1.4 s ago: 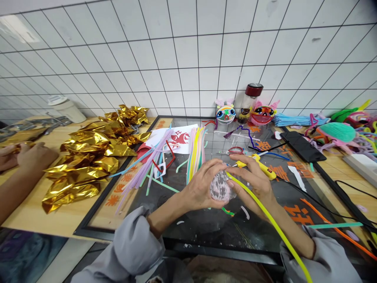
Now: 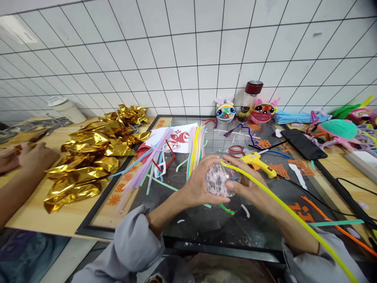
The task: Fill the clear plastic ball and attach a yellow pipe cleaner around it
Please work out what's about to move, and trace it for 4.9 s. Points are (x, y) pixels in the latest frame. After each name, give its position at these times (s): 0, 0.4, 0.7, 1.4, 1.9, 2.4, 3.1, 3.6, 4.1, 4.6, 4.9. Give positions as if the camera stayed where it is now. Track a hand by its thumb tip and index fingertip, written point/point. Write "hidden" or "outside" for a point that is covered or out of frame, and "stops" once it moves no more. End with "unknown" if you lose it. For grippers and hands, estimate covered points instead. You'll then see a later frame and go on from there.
yellow pipe cleaner: (293, 213) (296, 212) (284, 214) (303, 205) (302, 183) (300, 160) (301, 163) (299, 148) (291, 123) (287, 113) (253, 94)
left hand: (228, 203)/(222, 162) (228, 204)/(223, 161) (230, 204)/(222, 161) (229, 196)/(219, 157) (229, 196)/(218, 159) (229, 196)/(219, 157) (227, 194)/(217, 156) (227, 193)/(217, 157) (227, 191)/(217, 157) (225, 184)/(218, 158) (223, 174)/(219, 158)
right hand: (225, 184)/(223, 159) (227, 181)/(223, 157) (226, 181)/(222, 157) (226, 180)/(223, 160) (225, 178)/(222, 159) (230, 173)/(224, 157) (226, 181)/(223, 155) (226, 179)/(222, 157) (224, 177)/(221, 156) (225, 175)/(222, 156) (225, 177)/(223, 151)

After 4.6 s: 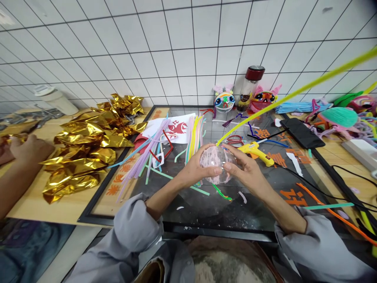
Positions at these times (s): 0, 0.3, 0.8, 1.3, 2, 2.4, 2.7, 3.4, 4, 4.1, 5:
yellow pipe cleaner: (289, 97) (254, 78) (251, 88) (273, 68) (275, 201) (267, 201) (259, 203) (268, 203) (267, 204) (265, 205) (299, 188)
left hand: (223, 172)/(216, 147) (221, 163)/(217, 148) (222, 162)/(218, 149) (223, 171)/(214, 146) (224, 189)/(211, 141) (224, 191)/(211, 148) (225, 191)/(213, 148) (226, 190)/(221, 151) (226, 189)/(222, 150) (226, 189)/(223, 151) (224, 185)/(216, 144)
right hand: (223, 163)/(220, 146) (223, 165)/(221, 140) (220, 167)/(218, 144) (219, 173)/(219, 143) (224, 187)/(227, 140) (225, 187)/(229, 144) (225, 189)/(226, 149) (225, 188)/(226, 147) (225, 187)/(228, 145) (224, 186)/(228, 145) (223, 182)/(220, 146)

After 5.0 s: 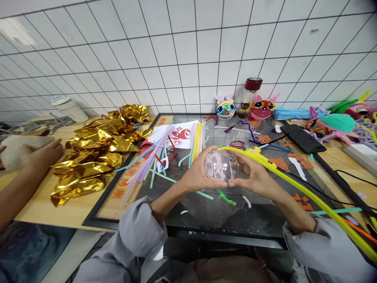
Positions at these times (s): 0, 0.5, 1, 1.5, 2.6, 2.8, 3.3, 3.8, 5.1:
clear plastic ball: (220, 167) (221, 167) (220, 167) (220, 167) (212, 159) (215, 161) (219, 166) stops
yellow pipe cleaner: (302, 188) (301, 199) (300, 199) (296, 202) (298, 149) (295, 150) (296, 177) (298, 166) (298, 198)
yellow hot glue gun: (257, 155) (257, 155) (257, 155) (257, 155) (260, 144) (259, 138) (253, 143) stops
left hand: (228, 187)/(219, 148) (230, 188)/(219, 148) (227, 184)/(218, 149) (227, 183)/(218, 150) (220, 170)/(207, 143) (223, 173)/(210, 144) (229, 181)/(217, 149) (230, 184)/(219, 151) (229, 184)/(219, 151)
right hand: (228, 184)/(223, 149) (226, 184)/(222, 152) (224, 184)/(222, 151) (224, 185)/(223, 150) (258, 151)/(264, 147) (256, 148)/(266, 142) (247, 155)/(260, 147) (248, 153)/(264, 147) (251, 154)/(265, 147)

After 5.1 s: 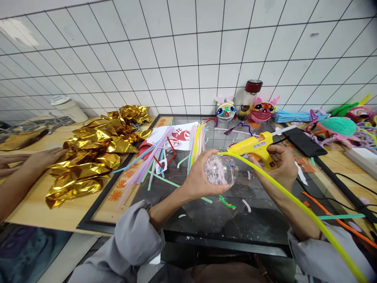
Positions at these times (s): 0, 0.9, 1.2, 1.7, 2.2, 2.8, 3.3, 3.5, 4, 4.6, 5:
yellow pipe cleaner: (299, 204) (300, 198) (301, 188) (280, 211) (297, 205) (299, 200) (300, 201) (298, 203) (298, 167) (294, 145) (298, 181)

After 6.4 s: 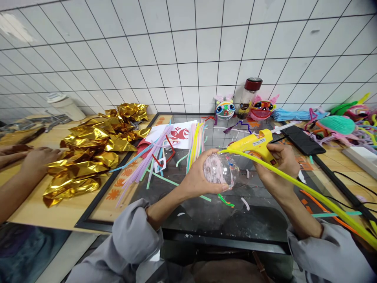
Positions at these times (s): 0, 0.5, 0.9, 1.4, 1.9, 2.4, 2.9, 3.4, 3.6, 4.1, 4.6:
yellow pipe cleaner: (300, 185) (301, 196) (301, 192) (301, 195) (301, 200) (301, 181) (301, 172) (293, 207) (298, 202) (302, 182) (300, 181)

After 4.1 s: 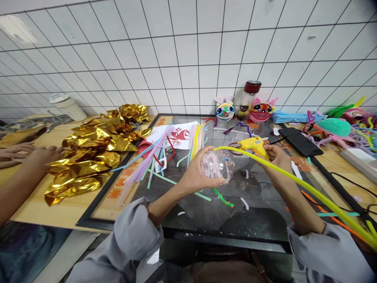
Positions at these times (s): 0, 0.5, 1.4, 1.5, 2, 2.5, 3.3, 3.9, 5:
clear plastic ball: (217, 167) (216, 166) (223, 175) stops
yellow pipe cleaner: (299, 182) (298, 180) (300, 208) (300, 208) (300, 210) (299, 209) (290, 219) (289, 220) (284, 220)
yellow hot glue gun: (254, 146) hidden hidden hidden hidden hidden (243, 164) stops
left hand: (225, 182)/(215, 149) (226, 181)/(214, 148) (230, 192)/(225, 157) (231, 193)/(225, 157) (231, 195)/(226, 158) stops

